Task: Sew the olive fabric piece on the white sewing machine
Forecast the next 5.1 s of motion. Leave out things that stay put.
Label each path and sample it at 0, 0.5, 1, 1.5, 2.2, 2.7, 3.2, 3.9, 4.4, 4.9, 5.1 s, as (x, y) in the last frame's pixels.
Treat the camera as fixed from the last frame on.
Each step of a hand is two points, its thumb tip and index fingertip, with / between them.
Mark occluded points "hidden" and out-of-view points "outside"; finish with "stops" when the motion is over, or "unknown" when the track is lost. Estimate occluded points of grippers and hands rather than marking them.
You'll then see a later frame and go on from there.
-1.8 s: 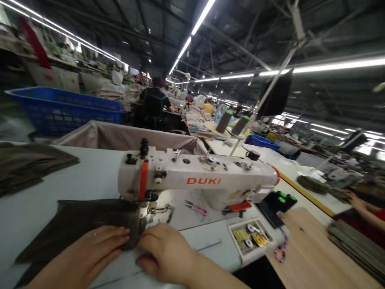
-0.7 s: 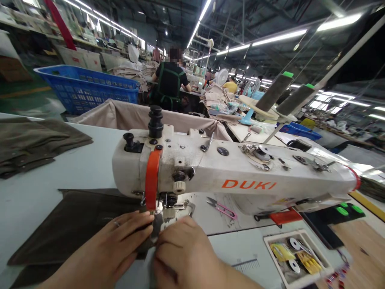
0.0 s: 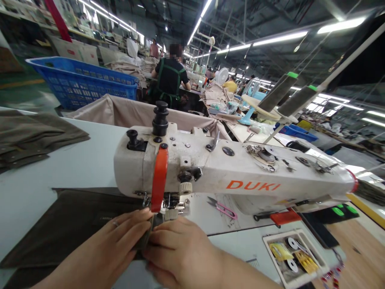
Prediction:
olive fabric piece: (81, 223) (85, 215) (85, 213) (87, 212) (89, 208) (90, 205) (89, 203) (86, 204) (87, 207) stops
pink thread snips: (223, 209) (223, 209) (223, 209) (223, 209) (209, 198) hidden hidden hidden (188, 210) (217, 218) (217, 218)
left hand: (131, 237)/(151, 225) (126, 235)/(152, 220) (127, 245)/(146, 239) (128, 237)/(143, 234) unknown
right hand: (146, 271)/(143, 259) (142, 263)/(142, 255) (149, 268)/(146, 264) (153, 263)/(147, 255) (214, 208)/(213, 206) (154, 225)/(152, 220) (154, 224)/(152, 223) (153, 225)/(146, 223) (186, 228)/(186, 215) (148, 266)/(146, 258) (147, 262)/(145, 255)

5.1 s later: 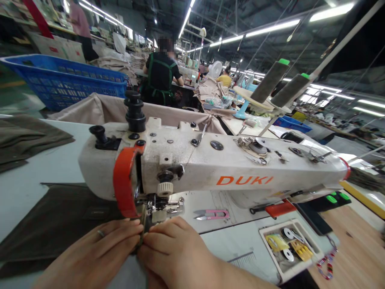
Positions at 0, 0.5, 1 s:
olive fabric piece: (69, 218) (75, 210) (73, 210)
left hand: (114, 250)/(141, 241) (114, 240)/(142, 229) (111, 239)/(139, 235)
right hand: (140, 266)/(137, 259) (145, 257)/(139, 247) (148, 258)/(139, 249)

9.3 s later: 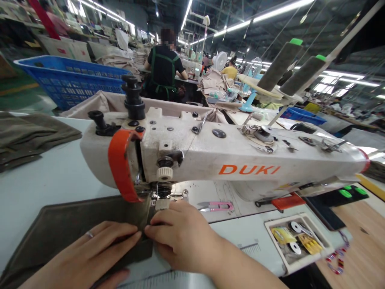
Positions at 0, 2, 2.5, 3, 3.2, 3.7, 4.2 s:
olive fabric piece: (81, 226) (87, 204) (101, 189) (88, 198) (89, 196) (93, 187) (95, 186)
left hand: (111, 259)/(129, 238) (140, 218)/(151, 205) (121, 209)/(138, 205) (128, 220)/(151, 219) (136, 214)/(154, 213) (145, 201)/(151, 201) (145, 201)/(150, 200)
right hand: (151, 240)/(143, 235) (163, 224)/(154, 217) (167, 201)/(176, 213) (153, 218)/(149, 221) (154, 213)/(150, 217) (158, 205)/(153, 210) (157, 203)/(154, 209)

